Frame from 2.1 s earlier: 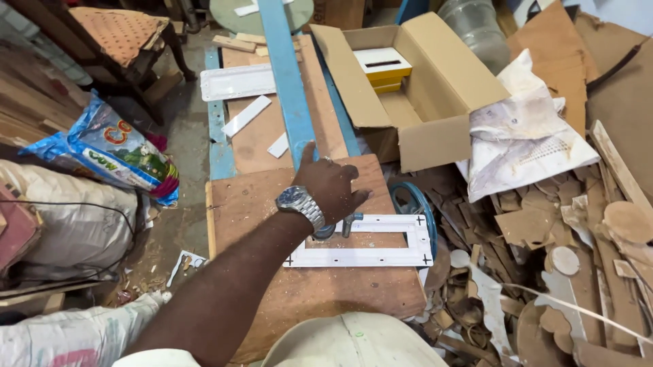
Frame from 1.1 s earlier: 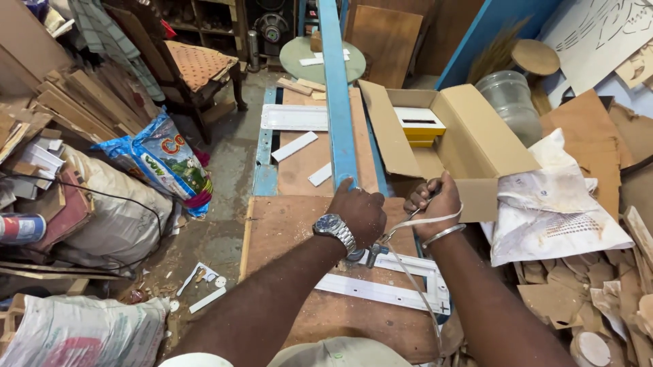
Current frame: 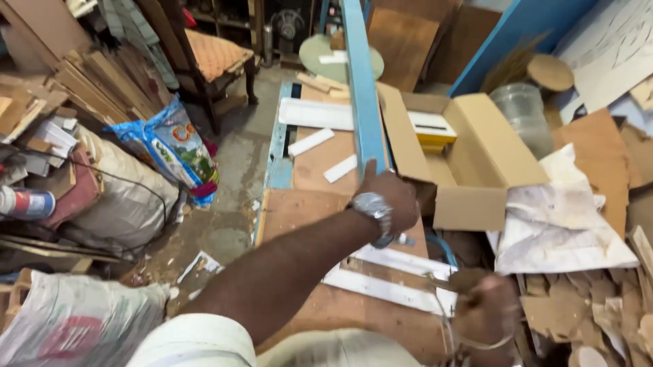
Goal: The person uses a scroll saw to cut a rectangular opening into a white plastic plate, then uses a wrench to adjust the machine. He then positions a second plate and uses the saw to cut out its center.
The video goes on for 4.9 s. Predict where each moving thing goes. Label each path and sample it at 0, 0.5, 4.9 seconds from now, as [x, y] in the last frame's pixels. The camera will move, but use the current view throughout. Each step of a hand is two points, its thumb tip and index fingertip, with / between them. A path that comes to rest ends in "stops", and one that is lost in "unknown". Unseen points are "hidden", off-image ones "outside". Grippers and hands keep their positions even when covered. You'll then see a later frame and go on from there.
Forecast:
left hand: [425, 191]/[417, 185] [325, 241]/[313, 224] outside
right hand: [442, 324]/[444, 326] [418, 349]/[418, 327] [372, 167]/[358, 158]

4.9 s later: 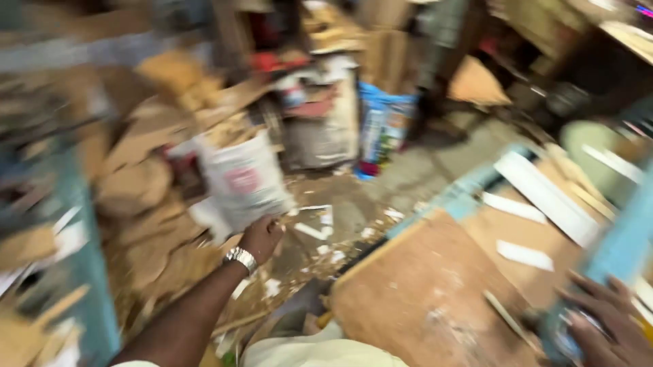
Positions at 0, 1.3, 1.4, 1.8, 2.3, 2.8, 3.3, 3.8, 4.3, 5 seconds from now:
solid white plastic plate: [546, 199] [570, 235] [573, 237] [529, 259] [482, 298] [467, 330] [463, 334] [445, 328] [420, 323] [420, 323]
left hand: [286, 231]/[282, 224] [531, 250]/[530, 249] [534, 250]/[536, 249] [461, 271]/[487, 278] [430, 309]/[445, 309] [436, 346]/[453, 344] [436, 353]/[464, 345] [420, 360]/[451, 341] [528, 321]/[522, 309] outside

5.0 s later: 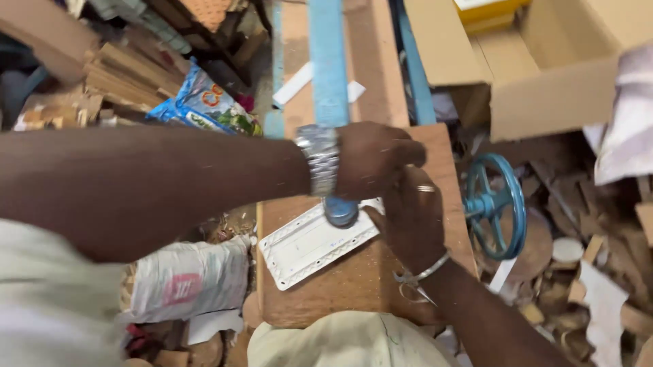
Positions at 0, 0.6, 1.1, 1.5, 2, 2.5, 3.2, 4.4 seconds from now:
left hand: [393, 180]/[412, 166] [401, 168]/[440, 149] [400, 154]/[441, 139] [401, 153]/[438, 143] [403, 161]/[442, 145] [411, 161]/[453, 144] [390, 176]/[402, 167] [393, 136]/[415, 116]
right hand: [372, 205]/[387, 166] [363, 185]/[393, 149] [378, 162]/[398, 139] [386, 156]/[396, 134] [402, 171]/[407, 147] [415, 152]/[414, 129] [396, 217]/[403, 190] [387, 188]/[402, 157]

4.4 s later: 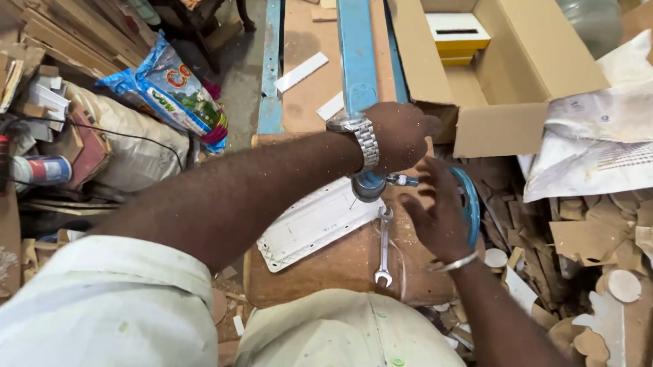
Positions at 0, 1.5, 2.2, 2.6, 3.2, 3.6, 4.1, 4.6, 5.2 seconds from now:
steel open-ended wrench: [384, 247] [384, 247] [384, 247] [384, 247] [384, 247] [392, 237] [474, 226] [484, 191] [422, 170]
white string: [402, 270] [402, 270] [402, 270] [402, 270] [402, 270] [402, 270] [413, 264] [429, 255] [391, 221]
left hand: [415, 143]/[433, 126] [421, 155]/[472, 144] [428, 162]/[472, 146] [416, 164]/[462, 147] [405, 163]/[425, 142] [401, 149]/[407, 143] [402, 151]/[404, 145] [404, 146]/[406, 143] [401, 147]/[402, 138]
right hand: [400, 193]/[416, 164] [405, 138]/[407, 125] [406, 160]/[400, 140] [395, 178]/[392, 158] [402, 190]/[393, 187] [390, 257]/[408, 238] [467, 244]/[476, 238] [520, 175]/[488, 170] [472, 155]/[462, 146]

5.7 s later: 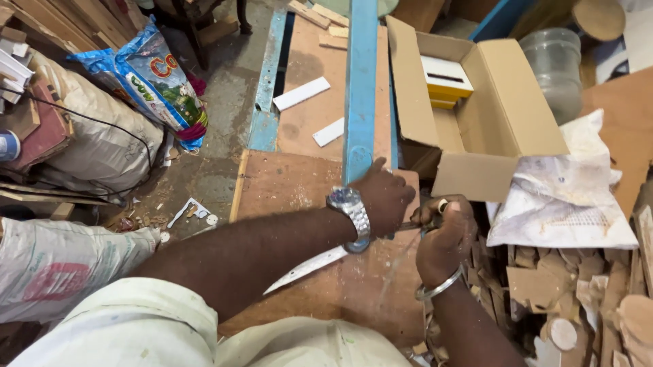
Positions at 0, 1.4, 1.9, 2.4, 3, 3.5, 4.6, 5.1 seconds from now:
solid white plastic plate: [314, 264] [314, 264] [314, 264] [314, 264] [315, 239] [357, 241] [384, 235] [380, 248]
steel open-ended wrench: [414, 224] hidden [342, 111] [348, 125] stops
white string: [391, 270] hidden hidden [420, 145] stops
blue spoked flywheel: [437, 240] [437, 240] [437, 240] [437, 240] [437, 240] [437, 240] [449, 229] [446, 231]
left hand: [396, 216]/[400, 203] [269, 150]/[257, 155] [266, 144]/[261, 149] [270, 139]/[259, 136] [303, 248]/[295, 222] [316, 302]/[324, 281] [338, 262]/[327, 201] [342, 268]/[330, 207]
right hand: [456, 205]/[441, 208] [554, 183]/[554, 170] [392, 123]/[394, 115] [435, 192]/[441, 177] [414, 270]/[419, 252] [343, 272]/[359, 228] [448, 245]/[461, 255] [411, 251]/[419, 228]

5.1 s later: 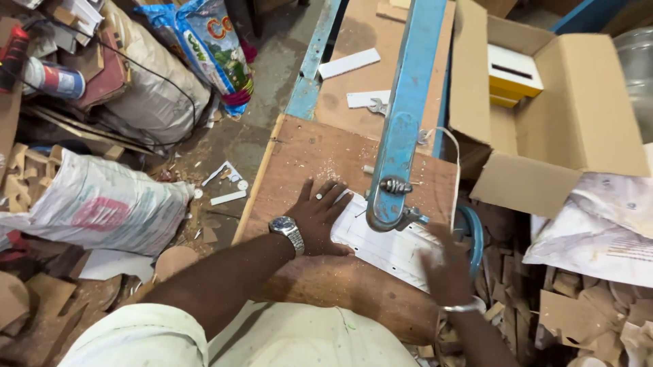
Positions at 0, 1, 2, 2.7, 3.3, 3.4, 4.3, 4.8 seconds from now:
solid white plastic plate: [390, 243] [347, 212] [330, 220] [321, 224] [317, 225] [318, 224] [314, 224] [313, 222]
left hand: [349, 255]/[347, 193] [351, 258]/[338, 195] [340, 259]/[344, 193] [333, 257]/[347, 195] stops
right hand: [422, 252]/[436, 230] [379, 256]/[386, 205] [367, 264]/[383, 207] [361, 267]/[386, 209] [362, 264]/[390, 211] [362, 264]/[390, 211] [359, 263]/[388, 207] [360, 260]/[384, 206]

